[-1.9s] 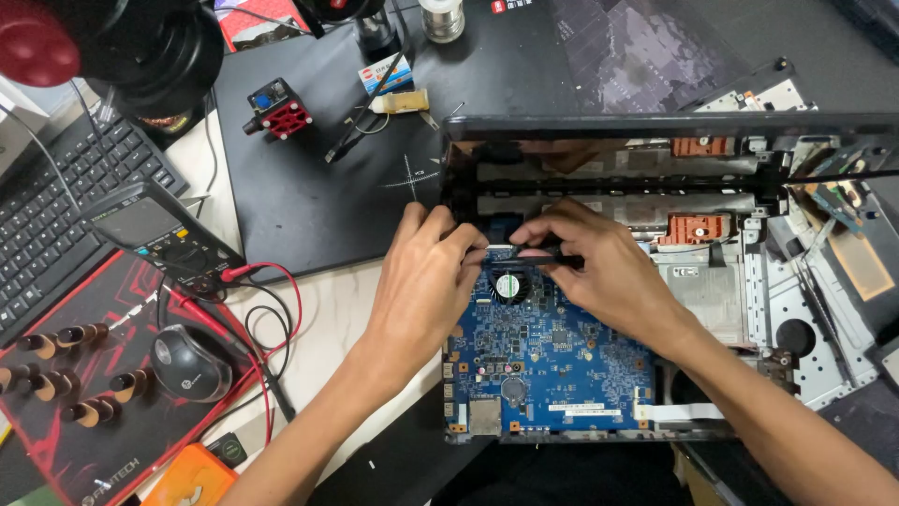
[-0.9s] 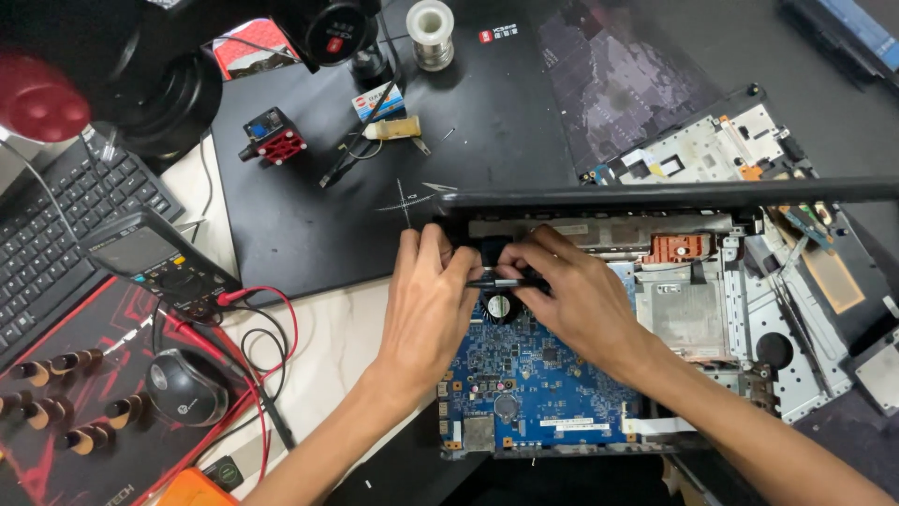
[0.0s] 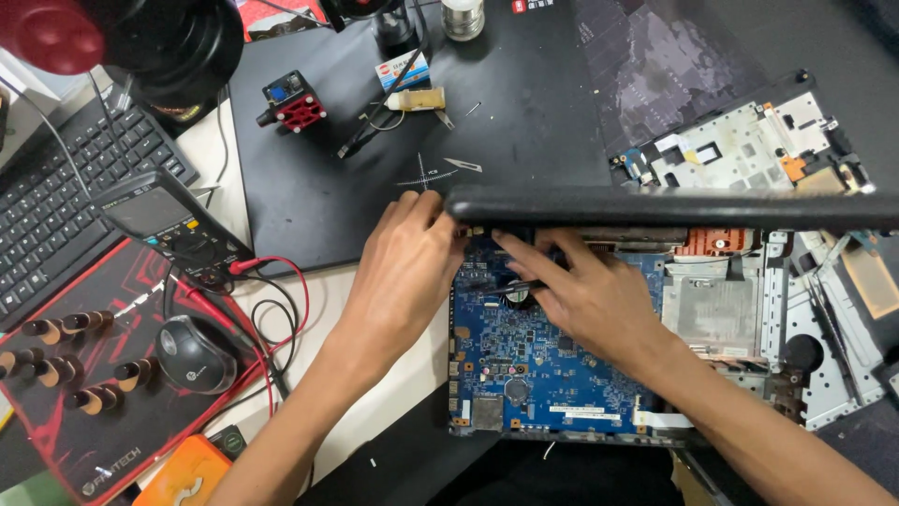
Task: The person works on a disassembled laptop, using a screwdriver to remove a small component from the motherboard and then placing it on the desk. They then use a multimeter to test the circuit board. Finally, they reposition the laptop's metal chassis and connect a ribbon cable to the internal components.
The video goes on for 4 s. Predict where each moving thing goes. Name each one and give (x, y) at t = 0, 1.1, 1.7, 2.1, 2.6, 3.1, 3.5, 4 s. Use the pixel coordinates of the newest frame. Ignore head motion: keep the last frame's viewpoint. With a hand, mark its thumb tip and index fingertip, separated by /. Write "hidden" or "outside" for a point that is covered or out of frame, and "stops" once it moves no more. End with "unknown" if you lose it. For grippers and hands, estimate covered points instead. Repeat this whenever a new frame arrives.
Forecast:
black pry tool: (517, 288) (519, 280) (517, 278) (518, 276) (723, 309) (861, 306) stops
left hand: (450, 257)/(451, 224) (459, 232)/(466, 218) (466, 221)/(465, 204) (463, 214)/(459, 206) (481, 222)/(456, 210) (740, 334)/(709, 320) (876, 415)/(851, 391) outside
right hand: (530, 284)/(505, 241) (514, 274)/(490, 231) (523, 285)/(482, 227) (527, 288)/(484, 227) (810, 364)/(797, 324) outside outside outside

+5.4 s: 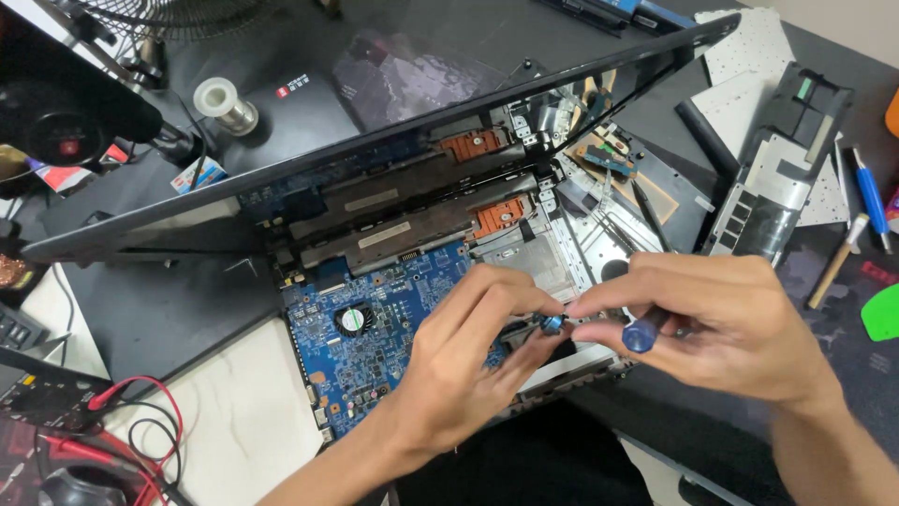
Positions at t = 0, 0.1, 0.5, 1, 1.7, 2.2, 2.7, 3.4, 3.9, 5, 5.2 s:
black screwdriver with blue cap: (642, 333) (642, 334) (636, 325) (658, 325) (627, 291) (613, 278) (626, 273) (611, 268) (581, 259) (673, 223) (704, 233)
small blue magnet with screws: (553, 323) (554, 327) (550, 332) (550, 334) (553, 328) (551, 324) (551, 321) (549, 310) (534, 266) (523, 257) (523, 257)
left hand: (558, 338)/(552, 301) (567, 346)/(551, 306) (565, 364)/(544, 315) (569, 359)/(560, 305) (566, 348)/(547, 300) (570, 348)/(547, 297) (560, 337)/(551, 293) (543, 320)/(565, 277) (518, 285)/(522, 266) (489, 260)/(489, 264) (489, 260)/(491, 263)
right hand: (592, 342)/(584, 297) (587, 344)/(582, 298) (595, 328)/(571, 304) (597, 332)/(583, 306) (589, 316)/(576, 301) (584, 312)/(569, 301) (585, 312)/(572, 303) (576, 315)/(569, 297) (548, 283)/(560, 270) (624, 241)/(627, 210) (724, 236)/(731, 207)

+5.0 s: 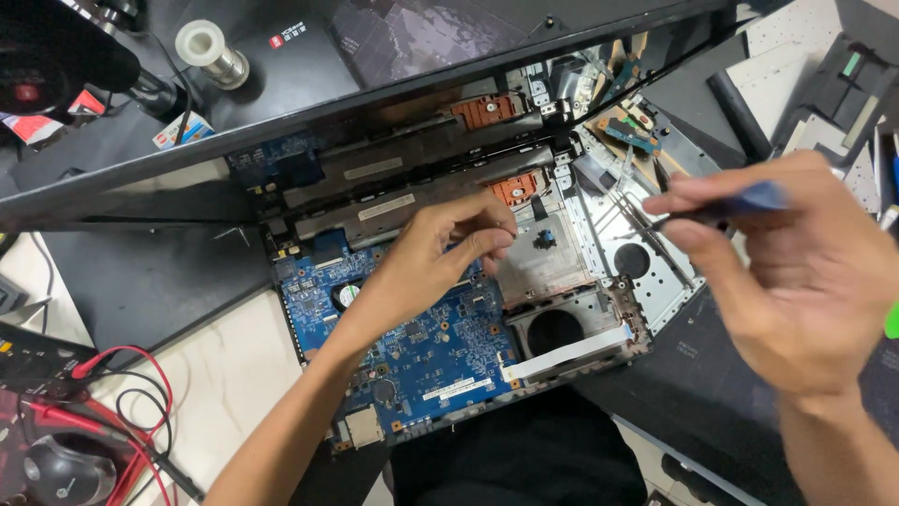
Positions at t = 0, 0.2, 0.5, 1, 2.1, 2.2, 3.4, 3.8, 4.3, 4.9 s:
black screwdriver with blue cap: (716, 209) (751, 222) (738, 216) (730, 205) (218, 268) (214, 271) (218, 261) (239, 272) (242, 301) (242, 281)
left hand: (508, 239)/(507, 243) (509, 239)/(510, 243) (506, 238)/(509, 242) (505, 255)/(512, 243) (285, 276)/(259, 254) (280, 277)/(255, 253) (284, 268)/(263, 247) (289, 267)/(263, 247) (287, 269)/(262, 241) (287, 267)/(268, 247)
right hand: (665, 226)/(672, 191) (781, 226)/(794, 193) (759, 209)/(774, 197) (744, 204)/(788, 191) (246, 252)/(200, 237) (242, 257)/(200, 243) (251, 271)/(229, 234) (259, 281)/(254, 232) (258, 326)/(221, 294) (273, 319)/(211, 327)

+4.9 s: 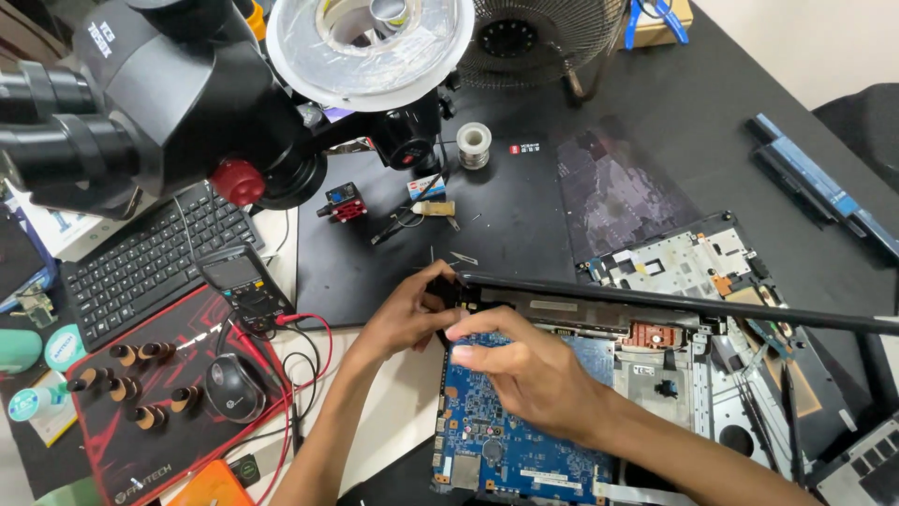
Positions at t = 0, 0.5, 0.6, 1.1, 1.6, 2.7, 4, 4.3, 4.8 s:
black screwdriver with blue cap: (470, 334) (462, 323) (449, 321) (285, 325) (218, 249) (377, 371) (844, 501) outside outside
small narrow blue circuit board: (767, 337) (767, 337) (767, 337) (767, 337) (767, 337) (767, 337) (767, 337) (767, 337) (764, 309)
left hand: (467, 313)/(456, 290) (469, 310)/(457, 287) (464, 311)/(454, 287) (352, 327)/(351, 318) (174, 285)/(139, 259) (294, 328)/(268, 289) (512, 411)/(524, 378) (572, 430)/(585, 398) (676, 456)/(693, 426)
right hand: (478, 357)/(468, 348) (477, 337)/(499, 307) (483, 322)/(503, 293) (381, 297)/(357, 267) (227, 255)/(234, 214) (456, 334)/(447, 325) (820, 503)/(842, 467) outside/(886, 490) (804, 351)/(828, 325)

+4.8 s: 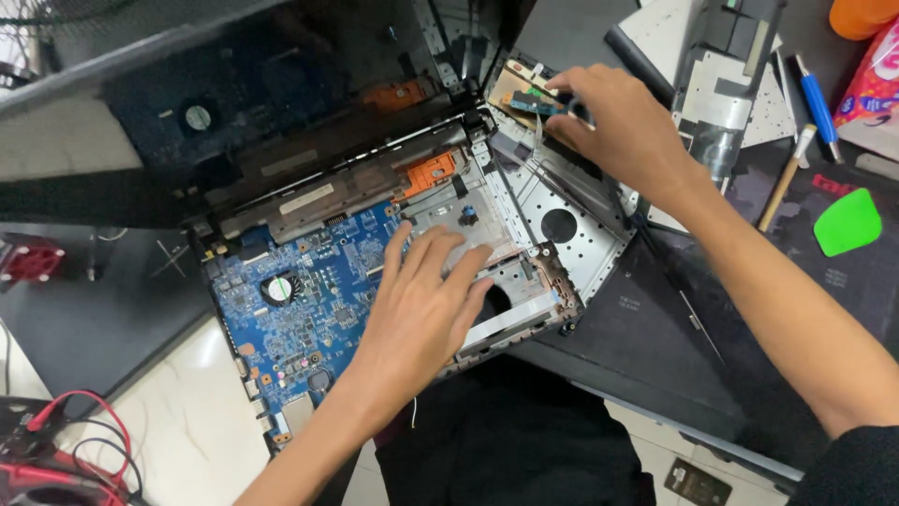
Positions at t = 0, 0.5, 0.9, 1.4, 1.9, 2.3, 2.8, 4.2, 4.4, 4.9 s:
small narrow blue circuit board: (534, 104) (560, 108) (499, 271) (539, 272) (577, 264) (557, 278) (553, 286) (563, 271) (549, 277) (554, 278)
white ribbon cable: (508, 320) (508, 320) (508, 320) (508, 320) (546, 301) (539, 308) (538, 312) (530, 317) stops
left hand: (482, 285)/(483, 250) (485, 258)/(476, 223) (481, 254)/(473, 230) (531, 259)/(535, 229) (543, 304)/(545, 276) (540, 312)/(543, 295) (535, 314)/(543, 295) (517, 313)/(549, 294) stops
right hand: (554, 122)/(557, 86) (593, 122)/(599, 113) (517, 312)/(523, 288) (558, 273)/(542, 226) (586, 245)/(564, 228) (566, 249)/(555, 244) (553, 253)/(546, 248) (589, 271)/(573, 253) (589, 302)/(562, 282) (584, 309)/(545, 250)

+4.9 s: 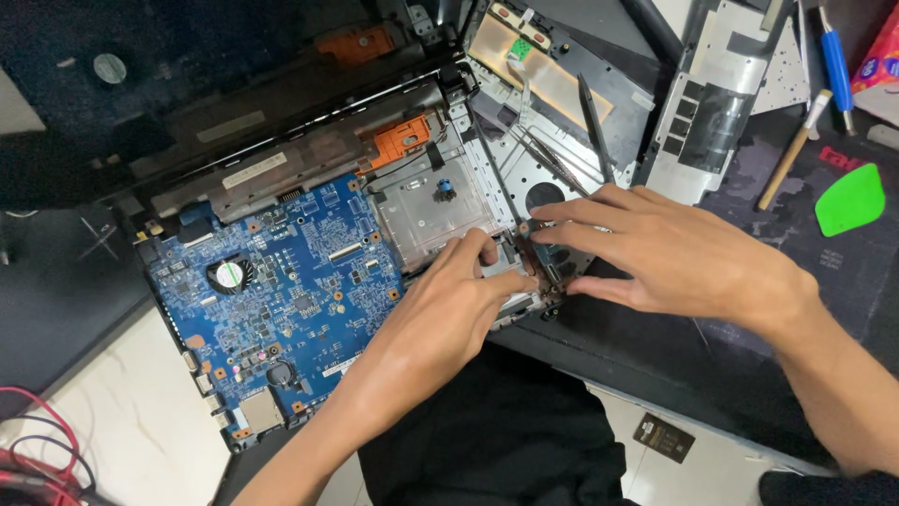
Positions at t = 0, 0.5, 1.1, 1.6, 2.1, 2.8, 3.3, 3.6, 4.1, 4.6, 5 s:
small narrow blue circuit board: (542, 257) (534, 260) (534, 265) (534, 271) (540, 269) (537, 268) (544, 269) (544, 272) (549, 277) (565, 268) (570, 269)
metal tweezers: (556, 163) (556, 163) (556, 163) (556, 163) (556, 163) (556, 163) (556, 163) (560, 169) (694, 270) (637, 333) (640, 326)
white ribbon cable: (514, 301) (516, 302) (520, 305) (520, 310) (524, 302) (522, 302) (521, 302) (521, 302) (521, 302) (531, 307) (537, 300)
left hand: (503, 304)/(531, 281) (503, 306)/(532, 283) (504, 310)/(534, 287) (512, 308)/(533, 287) (513, 315)/(538, 279) (492, 308)/(517, 268) (495, 310)/(524, 259) (500, 304)/(528, 258) (496, 309)/(535, 275) (521, 290)/(559, 266) (523, 284)/(566, 257)
right hand: (574, 294)/(533, 228) (557, 306)/(540, 240) (557, 312)/(535, 241) (560, 308)/(528, 243) (571, 310)/(553, 255) (565, 340)/(554, 289) (580, 290)/(566, 268) (567, 198)/(569, 157) (649, 271)/(649, 237) (601, 357)/(605, 331) (588, 350)/(595, 324)

